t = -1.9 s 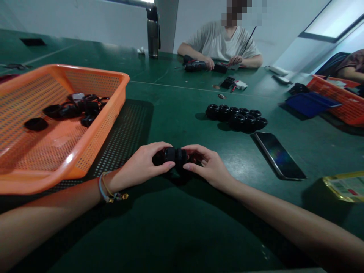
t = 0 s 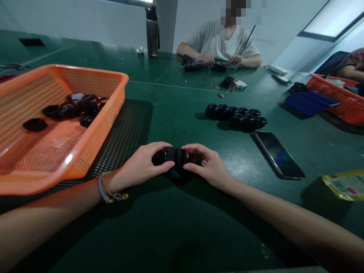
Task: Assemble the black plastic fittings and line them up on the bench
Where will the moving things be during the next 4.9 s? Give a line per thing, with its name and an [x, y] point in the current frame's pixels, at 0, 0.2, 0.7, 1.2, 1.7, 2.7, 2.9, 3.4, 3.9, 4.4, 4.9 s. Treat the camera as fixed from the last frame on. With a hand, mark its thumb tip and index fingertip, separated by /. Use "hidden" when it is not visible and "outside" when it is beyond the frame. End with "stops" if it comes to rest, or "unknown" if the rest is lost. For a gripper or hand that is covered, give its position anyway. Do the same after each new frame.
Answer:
left hand: [173, 161]/[173, 152] [173, 162]/[173, 153] [173, 161]/[173, 152] [173, 162]/[173, 153] [173, 162]/[173, 153] [174, 165]/[178, 147] [175, 167]/[179, 151] [173, 169]/[178, 152] [172, 165]/[179, 144] [171, 166]/[179, 148] [172, 165]/[180, 148]

